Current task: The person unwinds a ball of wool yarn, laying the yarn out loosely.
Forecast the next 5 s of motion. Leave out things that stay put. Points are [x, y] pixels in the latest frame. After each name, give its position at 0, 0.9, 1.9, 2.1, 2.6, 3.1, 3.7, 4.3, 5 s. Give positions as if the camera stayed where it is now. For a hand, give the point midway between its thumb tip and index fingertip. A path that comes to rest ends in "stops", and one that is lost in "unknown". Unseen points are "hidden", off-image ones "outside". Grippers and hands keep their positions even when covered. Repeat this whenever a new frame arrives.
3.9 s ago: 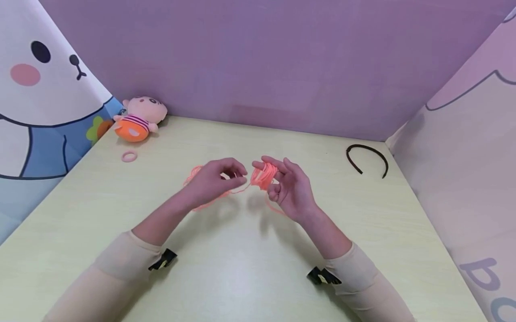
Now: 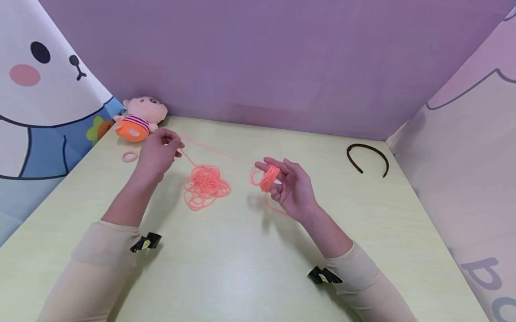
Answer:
coral pink wool yarn: [268, 177] [266, 179] [265, 181] [266, 180] [266, 180] [267, 180] [261, 184] [259, 187] [262, 183]
left hand: [177, 138] [213, 153] [229, 164] [210, 148] [189, 135] [174, 132] [238, 168] [246, 181] [228, 160]
right hand: [272, 160] [271, 160] [269, 161] [269, 161] [269, 161] [270, 161] [264, 164] [262, 166] [265, 162]

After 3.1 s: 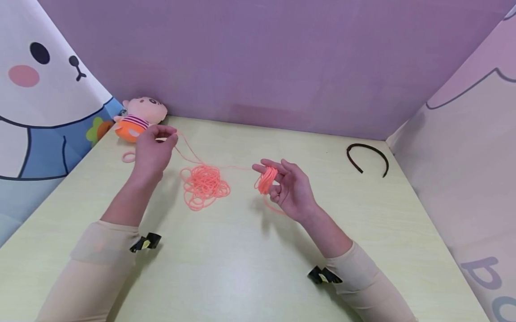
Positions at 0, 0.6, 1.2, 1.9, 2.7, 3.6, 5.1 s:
coral pink wool yarn: [266, 180] [260, 184] [258, 187] [261, 183] [261, 171] [270, 185] [258, 189]
left hand: [174, 132] [238, 168] [245, 181] [227, 160] [182, 138] [170, 133] [249, 184]
right hand: [269, 161] [263, 164] [261, 166] [265, 162] [269, 161] [273, 164] [255, 176]

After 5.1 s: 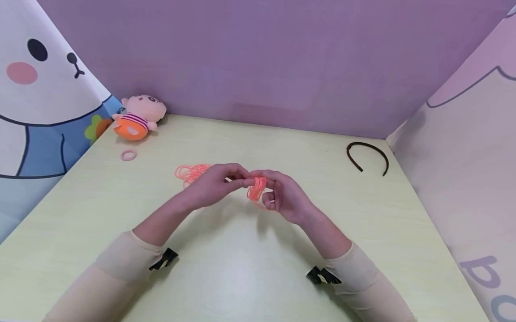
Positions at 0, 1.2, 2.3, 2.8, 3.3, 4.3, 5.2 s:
left hand: [249, 183] [208, 160] [238, 181] [231, 163] [217, 157] [164, 133] [173, 146]
right hand: [255, 175] [265, 169] [253, 172] [258, 169] [263, 168] stops

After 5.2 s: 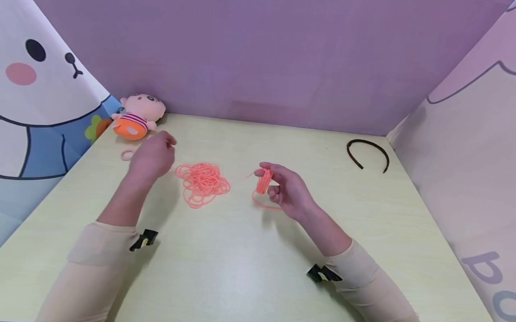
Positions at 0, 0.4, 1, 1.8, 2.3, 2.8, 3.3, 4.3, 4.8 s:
left hand: [173, 145] [237, 171] [241, 176] [206, 150] [179, 127] [167, 120] [188, 136] [253, 190] [255, 191]

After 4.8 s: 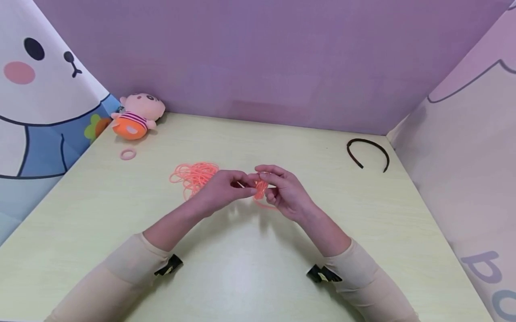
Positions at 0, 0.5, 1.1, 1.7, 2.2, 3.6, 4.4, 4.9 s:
coral pink wool yarn: [260, 190] [267, 181] [268, 176] [271, 178] [271, 178] [263, 176] stops
left hand: [255, 190] [247, 183] [219, 163] [189, 136] [175, 127] [243, 181] [251, 193] [252, 196]
right hand: [256, 171] [265, 165] [270, 163] [270, 163] [270, 163] [266, 160] stops

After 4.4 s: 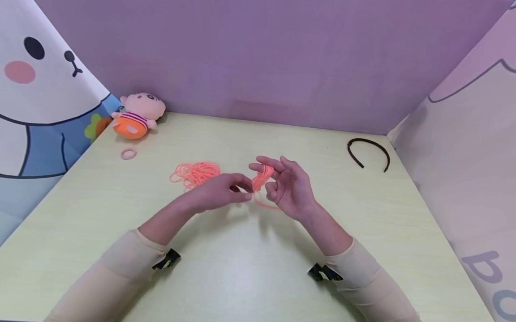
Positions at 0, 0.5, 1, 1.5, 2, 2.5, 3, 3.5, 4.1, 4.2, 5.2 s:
left hand: [251, 193] [252, 196] [234, 171] [215, 145] [226, 156] [215, 143] [200, 144] [248, 185] [237, 181] [231, 173] [215, 146]

